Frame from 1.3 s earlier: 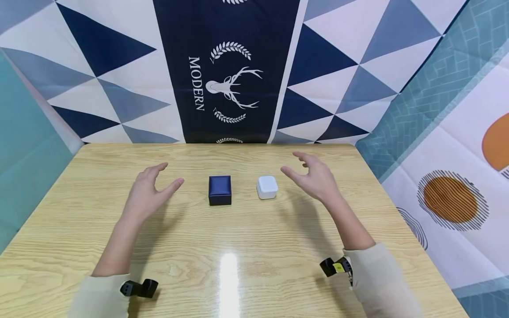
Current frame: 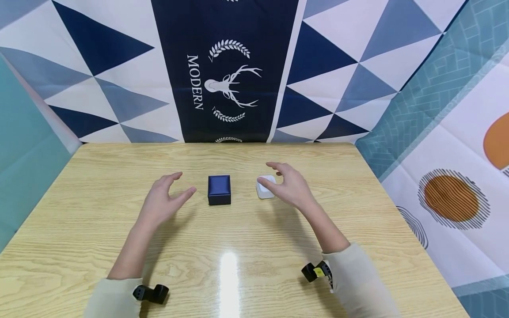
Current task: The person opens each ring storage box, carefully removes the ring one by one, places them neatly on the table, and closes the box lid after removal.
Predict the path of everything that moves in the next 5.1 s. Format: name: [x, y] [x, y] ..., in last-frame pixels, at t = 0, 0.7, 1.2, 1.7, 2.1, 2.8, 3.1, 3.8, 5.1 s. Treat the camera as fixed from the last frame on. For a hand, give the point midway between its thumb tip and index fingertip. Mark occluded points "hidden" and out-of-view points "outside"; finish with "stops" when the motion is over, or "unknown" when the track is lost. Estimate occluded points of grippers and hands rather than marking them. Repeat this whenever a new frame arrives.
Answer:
left hand: [195, 180] [200, 183] [203, 187] [209, 189] [212, 191] [215, 193] [215, 193] [218, 191] [223, 189]
right hand: [271, 171] [263, 176] [256, 181] [248, 183] [244, 185] [241, 187] [239, 186] stops

